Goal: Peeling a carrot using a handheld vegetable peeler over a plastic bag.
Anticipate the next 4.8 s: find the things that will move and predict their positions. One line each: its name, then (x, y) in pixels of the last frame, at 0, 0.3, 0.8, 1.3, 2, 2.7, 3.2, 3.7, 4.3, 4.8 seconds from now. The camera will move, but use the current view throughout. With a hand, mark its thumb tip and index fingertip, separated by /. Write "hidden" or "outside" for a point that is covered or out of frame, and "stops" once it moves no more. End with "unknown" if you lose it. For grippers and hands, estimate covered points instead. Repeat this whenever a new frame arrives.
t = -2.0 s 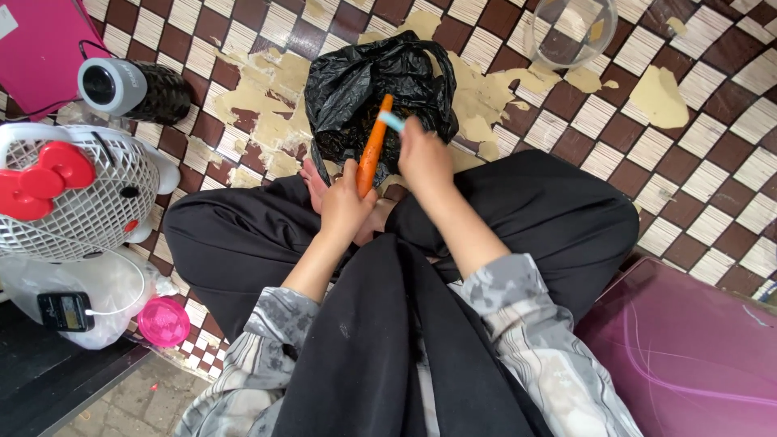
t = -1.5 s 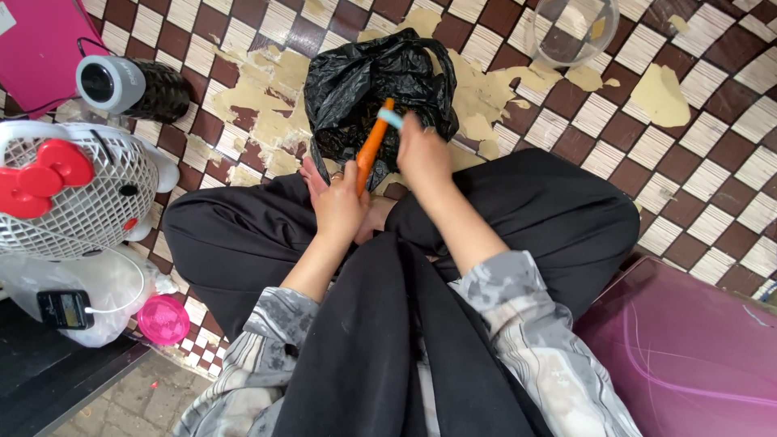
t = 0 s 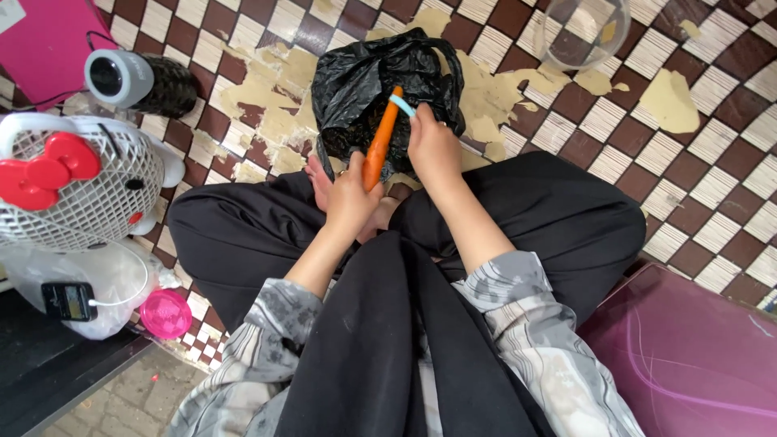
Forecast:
light blue vegetable peeler: (404, 106) (383, 141) (387, 135) (395, 121) (378, 153) (385, 138) (395, 135) (383, 137) (382, 146) (387, 129)
left hand: (379, 186)/(364, 163) (377, 179)/(361, 160) (388, 174)/(371, 156) (387, 169)/(368, 148) (377, 167)/(363, 151) (388, 173)/(369, 148) (378, 178)/(356, 154) (384, 180)/(365, 158) stops
right hand: (416, 118)/(420, 114) (395, 153)/(400, 149) (400, 149)/(406, 141) (406, 134)/(412, 129) (389, 164)/(397, 162) (394, 153)/(404, 149) (407, 141)/(403, 150) (393, 154)/(400, 147) (386, 160)/(390, 150) (393, 143)/(398, 133)

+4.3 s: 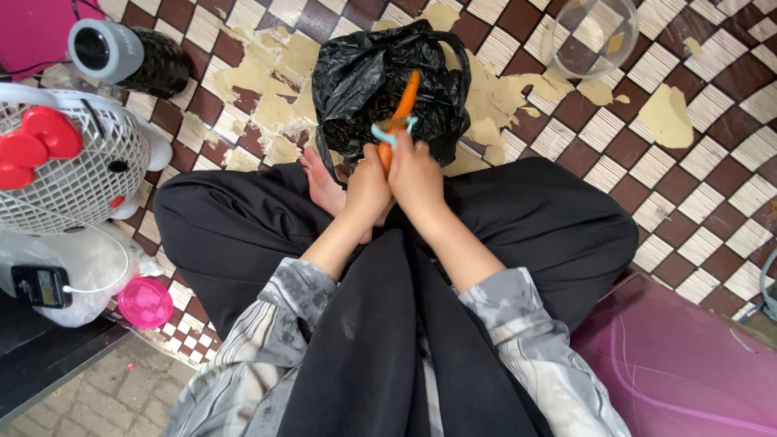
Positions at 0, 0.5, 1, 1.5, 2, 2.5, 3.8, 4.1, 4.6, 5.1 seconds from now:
orange carrot: (398, 120) (391, 121) (385, 125) (391, 120) (389, 124) (384, 133) (379, 135) (374, 131) stops
light blue vegetable peeler: (390, 135) (396, 118) (403, 135) (400, 124) (392, 131) (413, 126) (415, 111) (383, 150) (381, 150) (377, 158)
left hand: (394, 173)/(376, 156) (390, 174)/(371, 152) (388, 176)/(368, 155) (390, 174)/(373, 150) (387, 178)/(371, 155) (388, 182)/(371, 163) (369, 185)/(366, 162) (365, 179)/(353, 150) stops
right hand: (393, 150)/(398, 140) (401, 133)/(406, 123) (401, 154)/(418, 128) (412, 142)/(410, 132) (410, 150)/(407, 138) (415, 138)/(424, 127) (426, 129)/(421, 124) (396, 165)/(393, 158) (393, 165)/(390, 160) (388, 175)/(386, 167)

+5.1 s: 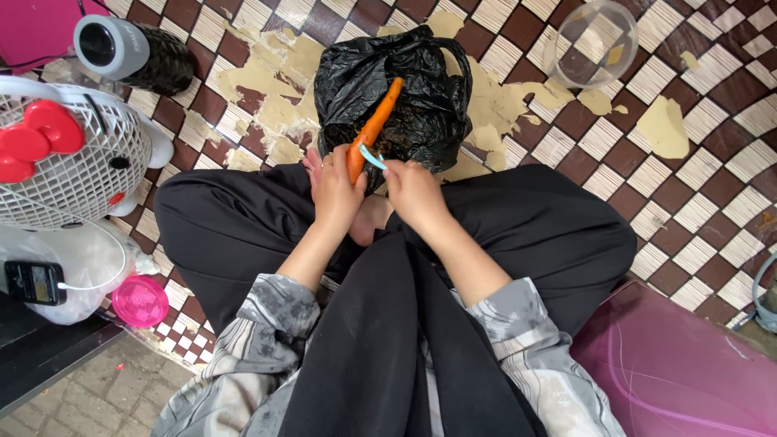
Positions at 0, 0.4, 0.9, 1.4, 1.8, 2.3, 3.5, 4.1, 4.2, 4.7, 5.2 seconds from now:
orange carrot: (370, 130) (378, 142) (375, 148) (377, 148) (378, 153) (374, 134) (381, 142) (380, 144) (381, 141) stops
light blue vegetable peeler: (374, 159) (420, 124) (410, 113) (412, 115) (416, 108) (378, 148) (400, 121) (388, 135) (405, 115) (414, 102) (407, 109)
left hand: (365, 177)/(349, 148) (376, 173)/(359, 165) (374, 180)/(362, 171) (373, 181)/(362, 171) (374, 188)/(363, 178) (373, 175)/(356, 163) (378, 186)/(362, 164) stops
right hand: (385, 176)/(383, 168) (426, 140)/(433, 110) (422, 136)/(423, 126) (422, 136)/(423, 128) (428, 126)/(430, 122) (390, 164)/(391, 158) (413, 140)/(417, 131) (402, 151)/(404, 142) (417, 133)/(422, 126) (430, 119)/(427, 115) (417, 127)/(419, 122)

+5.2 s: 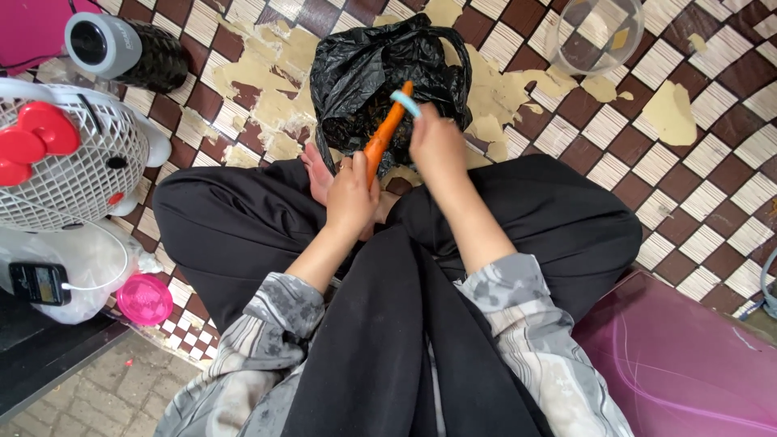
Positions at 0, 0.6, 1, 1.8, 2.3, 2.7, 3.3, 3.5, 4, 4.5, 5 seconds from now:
light blue vegetable peeler: (407, 103) (376, 147) (380, 143) (397, 123) (397, 126) (403, 120) (391, 136) (414, 92) (412, 96) (413, 93) (405, 111)
left hand: (374, 180)/(361, 160) (366, 168)/(353, 149) (372, 166)/(355, 144) (392, 157)/(374, 147) (394, 147)/(384, 147) (390, 148)/(382, 149) (388, 153)/(376, 151) (395, 162)/(382, 157) (392, 169)/(378, 159) (393, 175)/(372, 159) (388, 177)/(368, 157)
right hand: (417, 122)/(419, 116) (391, 164)/(393, 155) (395, 159)/(398, 154) (408, 142)/(410, 134) (409, 146)/(409, 138) (412, 140)/(415, 132) (406, 151)/(408, 144) (428, 110)/(430, 104) (426, 112)/(429, 108) (426, 111)/(430, 105) (417, 130)/(423, 121)

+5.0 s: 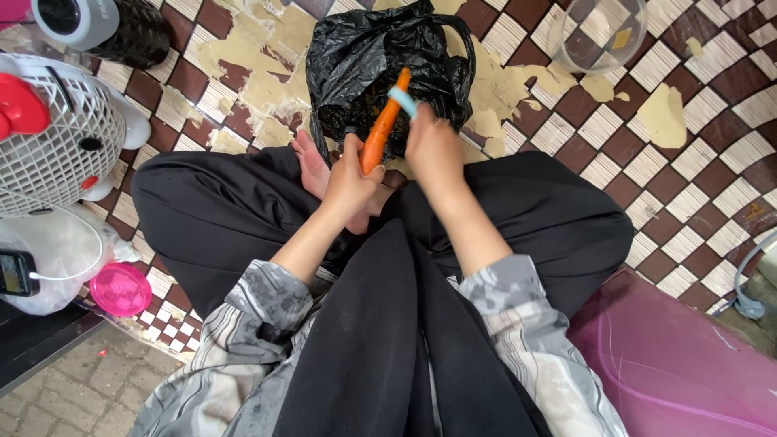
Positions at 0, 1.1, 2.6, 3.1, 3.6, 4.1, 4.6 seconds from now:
light blue vegetable peeler: (404, 102) (389, 119) (391, 124) (416, 91) (395, 112) (382, 122) (383, 125)
left hand: (384, 169)/(363, 148) (372, 174)/(356, 148) (363, 172)/(356, 148) (362, 169)/(355, 139) (362, 168)/(354, 138) (363, 172)/(356, 140) (368, 151)/(350, 135)
right hand: (416, 122)/(422, 113) (404, 136)/(407, 129) (403, 144)/(409, 135) (428, 108)/(433, 100) (408, 133)/(416, 123) (396, 143)/(402, 130) (397, 142)/(399, 132)

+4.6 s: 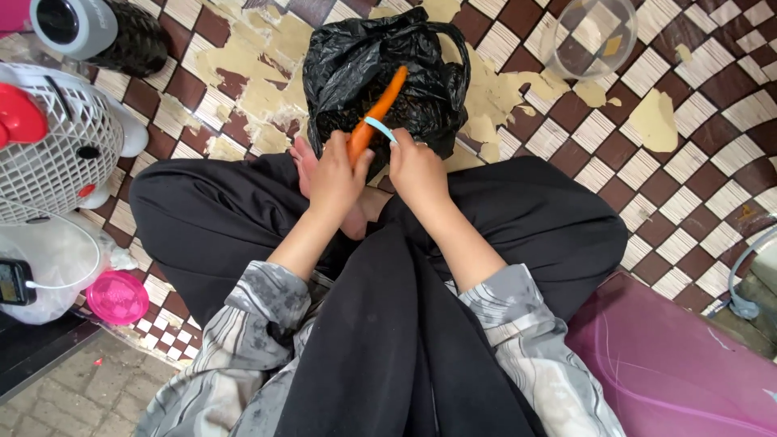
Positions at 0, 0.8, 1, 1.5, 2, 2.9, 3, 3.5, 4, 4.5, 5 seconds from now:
orange carrot: (374, 118) (379, 122) (383, 122) (384, 114) stops
light blue vegetable peeler: (381, 129) (386, 128) (398, 119) (393, 114) (383, 138) (408, 100) (404, 105) (384, 139) (388, 124) (402, 94) (390, 130)
left hand: (366, 155)/(348, 139) (371, 171)/(358, 141) (370, 175)/(359, 143) (377, 164)/(361, 136) (378, 154)/(360, 131) (395, 157)/(383, 142) (394, 156)/(382, 142) (384, 159)/(370, 139) (382, 166)/(367, 141) (386, 165)/(369, 138) (385, 159)/(366, 134)
right hand: (395, 145)/(396, 136) (400, 147)/(404, 140) (412, 138)/(416, 130) (404, 134)/(411, 124) (395, 158)/(399, 146) (419, 121)/(425, 111) (412, 130)/(419, 119) (394, 162)/(400, 147) (399, 145)/(407, 131) (413, 117)/(418, 105) (398, 152)/(404, 140)

